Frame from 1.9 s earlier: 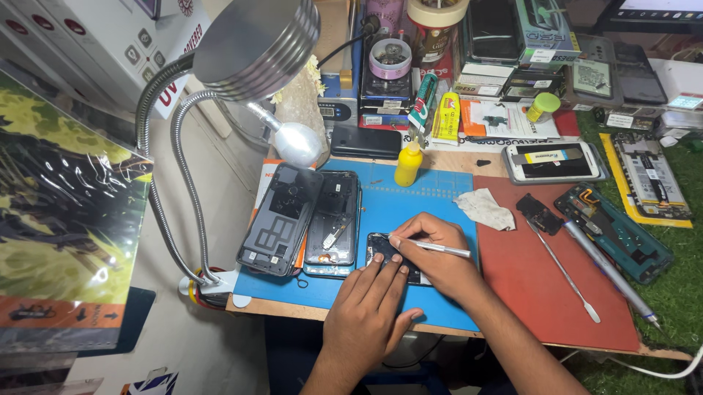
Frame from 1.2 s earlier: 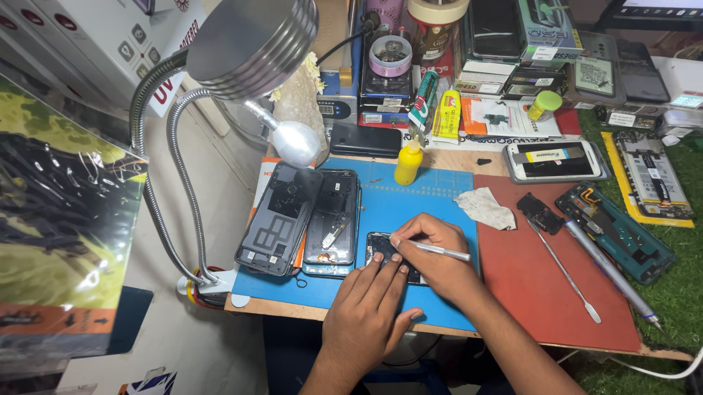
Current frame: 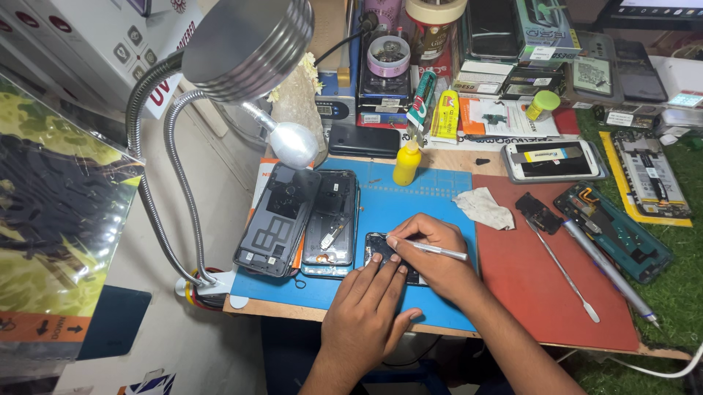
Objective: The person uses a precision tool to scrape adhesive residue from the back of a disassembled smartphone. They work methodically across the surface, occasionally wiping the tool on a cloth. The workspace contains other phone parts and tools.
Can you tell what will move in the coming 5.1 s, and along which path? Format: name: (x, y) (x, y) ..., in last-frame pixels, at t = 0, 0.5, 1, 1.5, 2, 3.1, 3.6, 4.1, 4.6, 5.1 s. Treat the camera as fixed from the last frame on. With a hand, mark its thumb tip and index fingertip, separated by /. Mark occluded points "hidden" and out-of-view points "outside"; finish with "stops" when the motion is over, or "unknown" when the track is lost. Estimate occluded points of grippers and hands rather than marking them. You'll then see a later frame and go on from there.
silver precision knife: (432, 248) (433, 249) (435, 247) (450, 240) (450, 238) (447, 239) (419, 253) stops
left hand: (423, 313)/(399, 269) (423, 313)/(399, 269) (421, 314)/(400, 270) (414, 304)/(399, 270) (367, 248)/(377, 235) (417, 369)/(404, 361) (425, 325)/(395, 271) stops
right hand: (393, 240)/(397, 242) (394, 241)/(398, 242) (396, 240)/(400, 241) (411, 233)/(417, 231) (414, 229)/(420, 229) (410, 231)/(415, 230) (393, 254)/(397, 249) (395, 254)/(396, 253) (396, 249)/(395, 250) (396, 246)/(395, 246)

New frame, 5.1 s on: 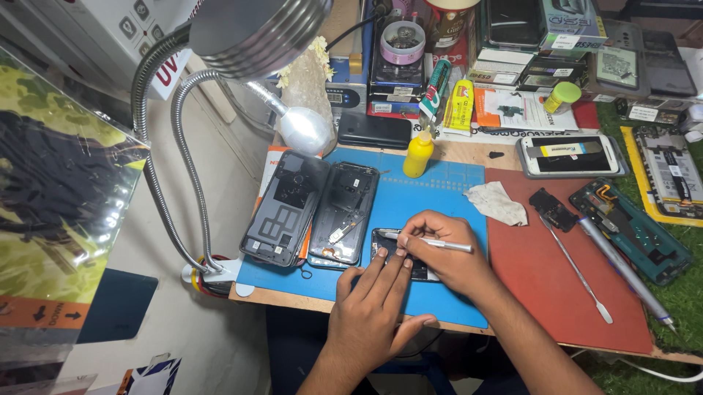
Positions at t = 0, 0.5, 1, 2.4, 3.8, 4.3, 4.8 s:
right hand: (404, 239)/(403, 239) (408, 238)/(406, 237) (407, 237)/(406, 237) (407, 241)/(404, 242) (405, 244)/(404, 244) (413, 230)/(409, 224) (401, 234)/(399, 237)

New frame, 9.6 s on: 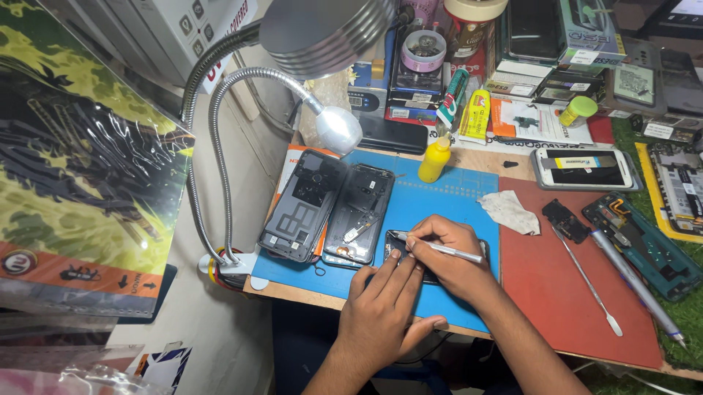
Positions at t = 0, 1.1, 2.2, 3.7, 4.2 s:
silver precision knife: (440, 248) (454, 239) (448, 244) (444, 255) (438, 255)
left hand: (443, 322)/(414, 270) (387, 244)/(385, 229) (405, 292)/(397, 279) (442, 342)/(413, 280) (442, 344)/(413, 280)
right hand: (412, 242)/(411, 241) (430, 229)/(428, 231) (420, 239)/(418, 238) (417, 249)/(418, 241) (412, 251)/(407, 242)

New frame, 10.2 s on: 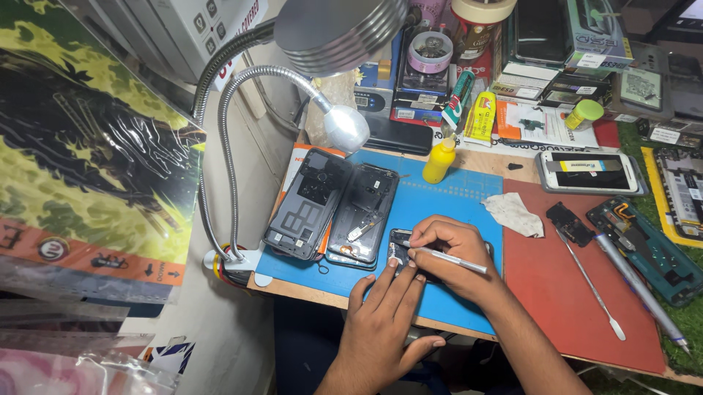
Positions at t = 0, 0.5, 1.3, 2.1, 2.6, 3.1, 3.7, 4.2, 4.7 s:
silver precision knife: (445, 256) (445, 257) (481, 249) (481, 258) (530, 257) (538, 267) (545, 269) (540, 263) (541, 264)
right hand: (415, 254)/(415, 248) (415, 256)/(415, 251) (448, 240)/(443, 235) (452, 247)/(454, 239) (497, 248)/(496, 236) (503, 258)/(505, 248) (508, 259)/(511, 251) (502, 255)/(504, 249) (503, 257)/(506, 249)

